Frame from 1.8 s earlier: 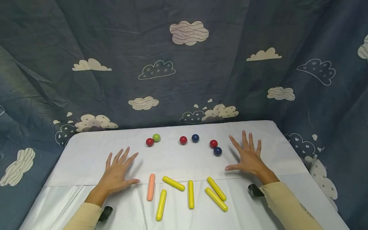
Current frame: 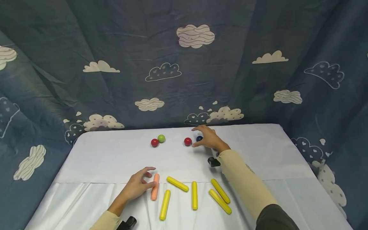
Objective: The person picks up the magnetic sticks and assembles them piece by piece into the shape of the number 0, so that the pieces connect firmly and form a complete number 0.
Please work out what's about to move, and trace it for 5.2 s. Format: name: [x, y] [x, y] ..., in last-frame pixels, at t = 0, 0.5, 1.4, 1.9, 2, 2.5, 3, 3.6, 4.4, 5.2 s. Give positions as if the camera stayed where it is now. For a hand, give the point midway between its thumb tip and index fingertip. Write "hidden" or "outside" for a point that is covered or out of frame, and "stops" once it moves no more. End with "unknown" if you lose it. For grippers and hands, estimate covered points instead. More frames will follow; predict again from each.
pink magnetic stick: [155, 187] [155, 187] [153, 187] [157, 171] [161, 165] [178, 138] [184, 132] [184, 135] stops
red magnetic ball: [187, 142] [187, 142] [187, 141] [189, 141] [189, 141] [190, 140] [193, 136] stops
left hand: [163, 175] [166, 177] [163, 181] [167, 168] [170, 162] [186, 137] [190, 131] [190, 135] [190, 135] [178, 132]
right hand: [197, 138] [192, 140] [191, 142] [192, 142] [192, 142] [193, 140] [196, 136] [198, 136] stops

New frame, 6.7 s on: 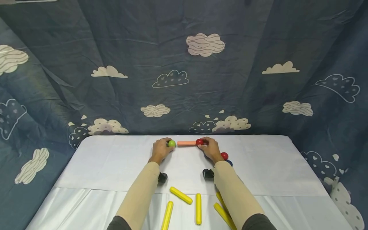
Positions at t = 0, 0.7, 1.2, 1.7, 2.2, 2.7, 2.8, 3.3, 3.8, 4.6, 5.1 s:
yellow magnetic stick: [181, 195] [181, 195] [181, 195] [181, 195] [182, 196] [182, 194] [181, 192] [178, 182] [174, 170] [175, 159] [172, 158]
left hand: [179, 143] [180, 143] [179, 151] [186, 181] [189, 194] [189, 194] [189, 193] [184, 182] [181, 167] [180, 156] [179, 154]

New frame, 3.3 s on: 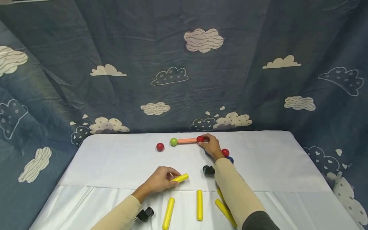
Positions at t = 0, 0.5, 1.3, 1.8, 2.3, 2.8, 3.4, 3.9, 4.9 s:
yellow magnetic stick: [179, 180] [175, 168] [176, 157] [173, 155] stops
left hand: [185, 179] [182, 164] [181, 153] [179, 151] [178, 150] [178, 152] [173, 152] [164, 148] [167, 146]

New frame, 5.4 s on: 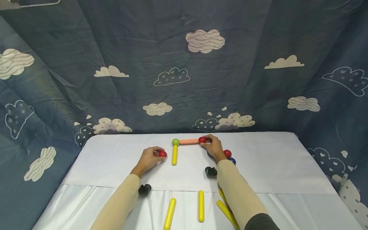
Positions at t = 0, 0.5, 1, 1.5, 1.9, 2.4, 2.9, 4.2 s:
red magnetic ball: [163, 155] [165, 164] [170, 167] stops
left hand: [170, 154] [172, 164] [178, 167] [180, 167] [181, 167] [181, 167] [180, 166] [182, 204]

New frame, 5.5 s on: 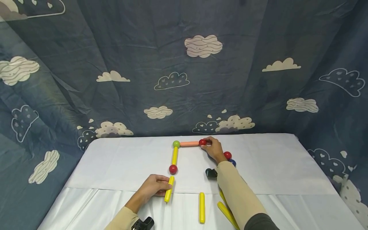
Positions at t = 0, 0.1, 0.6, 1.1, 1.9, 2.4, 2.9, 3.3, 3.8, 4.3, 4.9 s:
yellow magnetic stick: [170, 189] [170, 186] [171, 185] [170, 185] [170, 185] [170, 184] [170, 185] [170, 184] [170, 184] [171, 181] [171, 180]
dark blue magnetic ball: hidden hidden hidden hidden [211, 154] [211, 153] [208, 156] [198, 165] [176, 190] [167, 202] [168, 202]
right hand: [208, 142] [208, 142] [208, 142] [208, 142] [210, 139] [211, 153] [210, 156] [201, 164] [179, 190] [170, 203] [171, 203]

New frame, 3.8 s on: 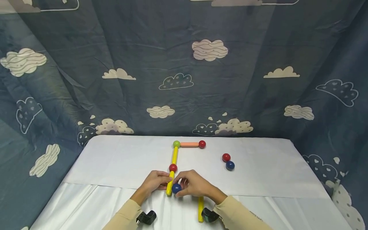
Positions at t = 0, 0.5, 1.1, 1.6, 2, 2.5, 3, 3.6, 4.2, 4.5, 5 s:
dark blue magnetic ball: [177, 188] [167, 200] [168, 200] stops
yellow magnetic stick: [201, 208] [201, 208] [201, 208] [201, 208] [201, 208] [201, 208] [201, 208] [201, 208] [201, 207] [196, 203] [191, 202]
left hand: [178, 177] [177, 176] [177, 177] [178, 178] [178, 178] [178, 179] [175, 185] [177, 197] stops
right hand: [180, 188] [171, 201] [172, 201] [174, 202] [174, 202] [176, 199] [193, 195] [204, 204] [205, 203] [202, 202] [197, 202]

